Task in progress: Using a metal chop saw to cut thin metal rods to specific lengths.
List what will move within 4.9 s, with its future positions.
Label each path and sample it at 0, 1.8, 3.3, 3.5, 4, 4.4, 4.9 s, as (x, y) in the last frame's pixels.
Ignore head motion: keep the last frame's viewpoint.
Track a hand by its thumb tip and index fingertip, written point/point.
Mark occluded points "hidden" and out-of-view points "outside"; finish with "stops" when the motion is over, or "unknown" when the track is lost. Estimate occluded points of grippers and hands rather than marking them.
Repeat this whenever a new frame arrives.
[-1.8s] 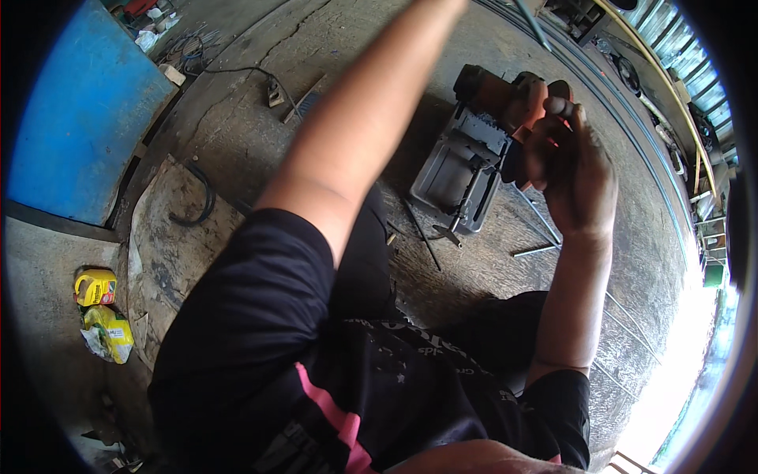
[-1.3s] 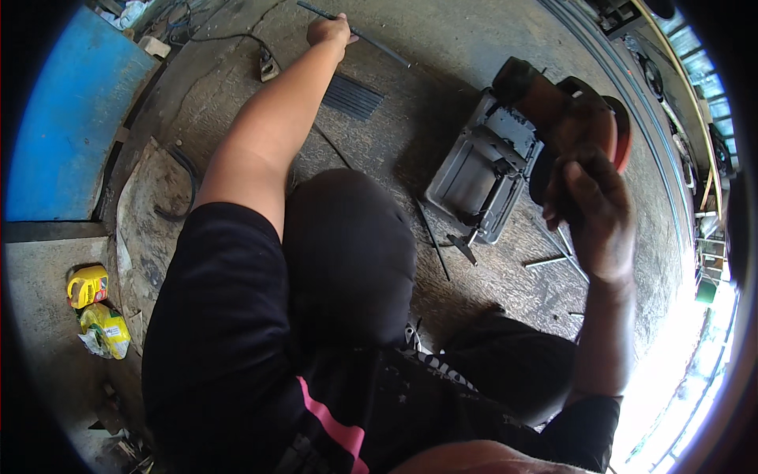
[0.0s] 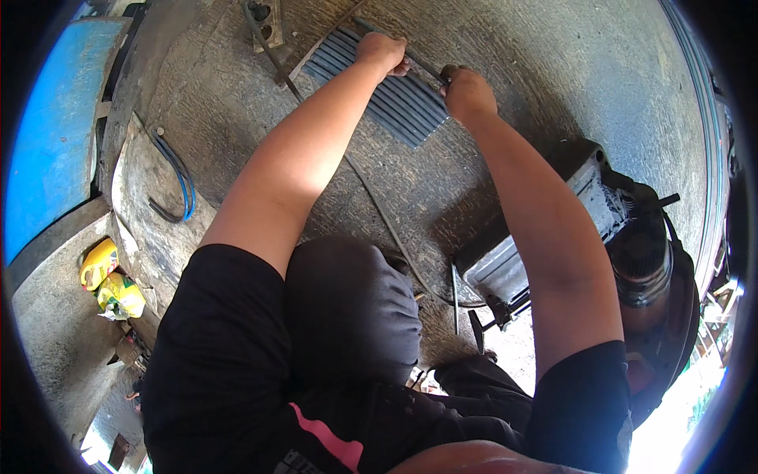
left hand: (404, 39)/(402, 52) (390, 30)/outside (486, 240)/(483, 205) (459, 234)/(456, 200) (480, 264)/(471, 250) (444, 269)/(436, 262) (460, 262)/(450, 269)
right hand: (447, 87)/(446, 78) (437, 80)/(444, 64) (451, 321)/(462, 318) (455, 306)/(458, 298) (458, 298)/(458, 290) (451, 299)/(450, 294) (464, 296)/(450, 298)

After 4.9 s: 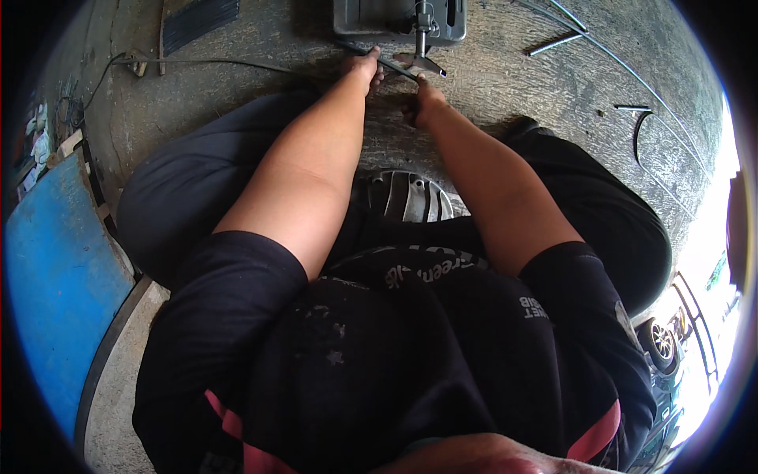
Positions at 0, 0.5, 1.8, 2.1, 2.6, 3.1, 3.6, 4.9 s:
short dark metal rod: (385, 62) (378, 79) outside outside outside outside outside outside
silver metal rod: (567, 14) (567, 14) (567, 14) (567, 14) outside outside outside outside
left hand: (377, 50)/(378, 64) (356, 60)/(362, 73) outside outside outside outside outside outside
right hand: (418, 75)/(412, 90) (409, 84)/(405, 93) outside outside outside outside outside outside

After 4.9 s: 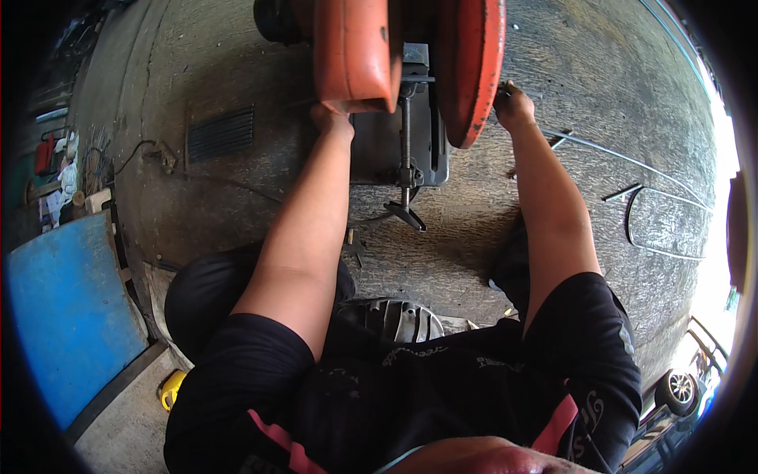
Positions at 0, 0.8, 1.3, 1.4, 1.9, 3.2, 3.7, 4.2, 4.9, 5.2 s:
short dark metal rod: (308, 104) (311, 93) (320, 90) (322, 89) (337, 88) (336, 85) (335, 86) (352, 86) (347, 85) (337, 88)
silver metal rod: (499, 91) (413, 76) (423, 81) (426, 82) (437, 81) hidden hidden hidden hidden hidden
left hand: (328, 92)/(330, 86) (340, 86)/(340, 79) (342, 89)/(340, 84) (335, 90)/(332, 88) (318, 92)/(316, 96) (327, 88)/(319, 88) (325, 90)/(319, 87) (325, 90)/(318, 89) (322, 86)/(319, 80) (325, 85)/(323, 81)
right hand: (510, 83)/(501, 83) (488, 75)/(480, 78) (485, 83)/(478, 85) (487, 84)/(480, 85) (481, 83)/(472, 82) stops

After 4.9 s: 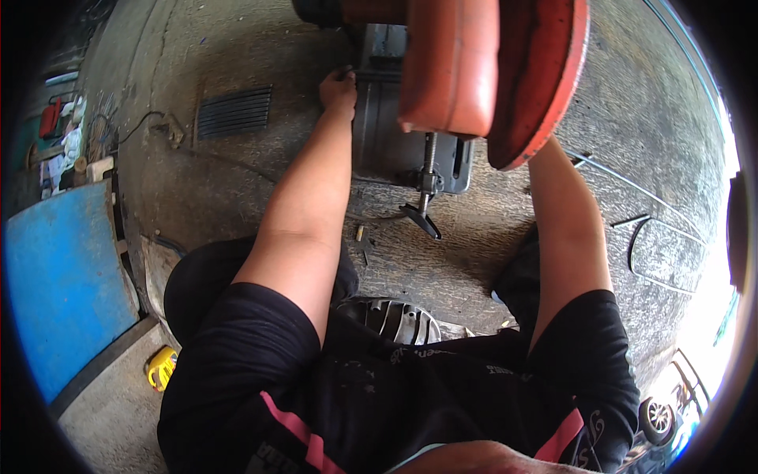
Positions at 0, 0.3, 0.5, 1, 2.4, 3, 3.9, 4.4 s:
short dark metal rod: (378, 76) (367, 77) (367, 74) (380, 75) (372, 76) (360, 73) (370, 76) (372, 73)
silver metal rod: hidden hidden hidden (396, 72) (386, 71) (461, 83) (454, 84) (397, 72)
orange metal chop saw: (476, 65) (476, 65) (476, 65) (476, 65) (476, 65) (476, 65) (469, 66) (456, 76)
left hand: (351, 73)/(349, 66) (355, 73)/(353, 68) (353, 71)/(353, 67) (346, 70)/(343, 68) (339, 68)/(334, 66) stops

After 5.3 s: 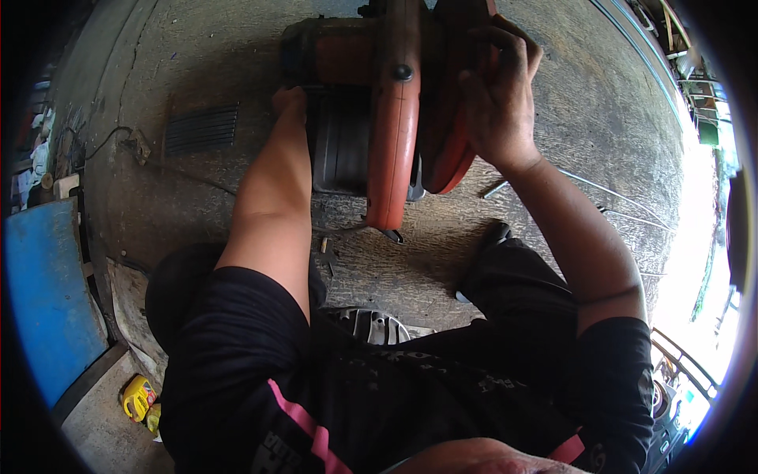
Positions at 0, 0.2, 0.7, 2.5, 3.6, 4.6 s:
right hand: (472, 74)/(473, 31) (473, 75)/(476, 30) (471, 76)/(476, 34) (472, 81)/(478, 48) stops

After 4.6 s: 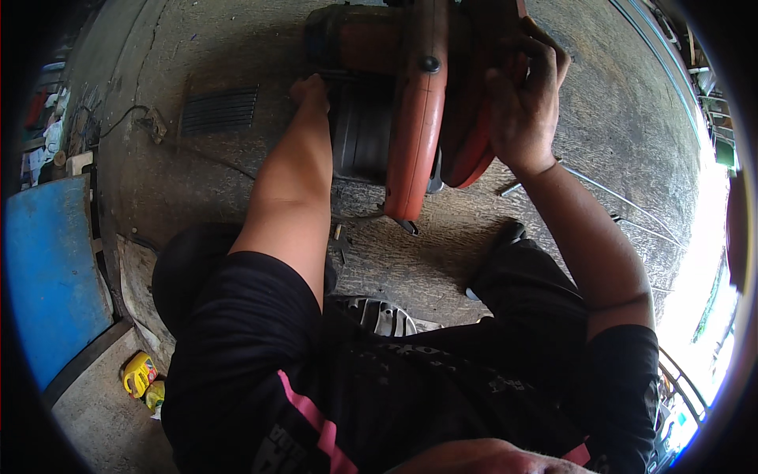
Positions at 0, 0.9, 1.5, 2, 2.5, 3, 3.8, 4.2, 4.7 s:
short dark metal rod: (343, 75) (345, 76) (351, 79) (325, 93) (266, 135) (298, 129) (290, 106) (285, 107) (275, 137)
orange metal chop saw: (434, 90) (434, 87) (435, 87) (433, 85) (425, 81) (447, 86) (448, 86) (446, 89) (415, 81)
left hand: (318, 78)/(316, 75) (319, 75)/(309, 79) (323, 75)/(324, 82) (302, 89)/(303, 94) (234, 143)/(235, 146) (261, 76)/(262, 79) (308, 116)/(300, 110) (293, 121)/(289, 120) (326, 160)/(325, 167)
right hand: (496, 72)/(503, 38) (503, 72)/(508, 40) (500, 74)/(504, 40) (498, 71)/(504, 42) (493, 69)/(497, 35) (498, 68)/(504, 37) (512, 65)/(516, 34) (511, 66)/(513, 35) (491, 62)/(502, 29)

